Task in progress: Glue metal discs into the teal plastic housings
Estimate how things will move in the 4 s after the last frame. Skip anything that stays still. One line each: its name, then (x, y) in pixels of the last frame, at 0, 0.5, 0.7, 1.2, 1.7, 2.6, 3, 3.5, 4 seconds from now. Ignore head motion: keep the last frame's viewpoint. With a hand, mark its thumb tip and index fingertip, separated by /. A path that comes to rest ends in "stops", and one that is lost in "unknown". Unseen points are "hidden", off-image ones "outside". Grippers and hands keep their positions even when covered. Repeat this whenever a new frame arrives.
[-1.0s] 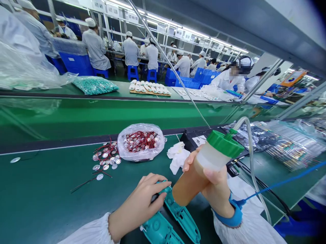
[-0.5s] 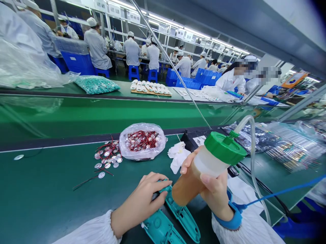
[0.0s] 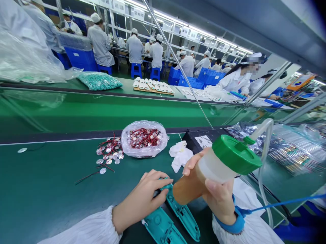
glue dispenser syringe with green cap: (211, 170) (211, 171) (212, 170) (216, 173) (218, 177) (216, 169) (215, 170) (219, 169) (222, 167)
right hand: (206, 178)/(200, 167) (210, 179)/(203, 155) (211, 181)/(204, 155) (211, 184)/(206, 157) (216, 185)/(209, 160) (218, 179)/(211, 158) (218, 177)/(210, 157) (220, 178)/(212, 153) (230, 171)/(219, 152)

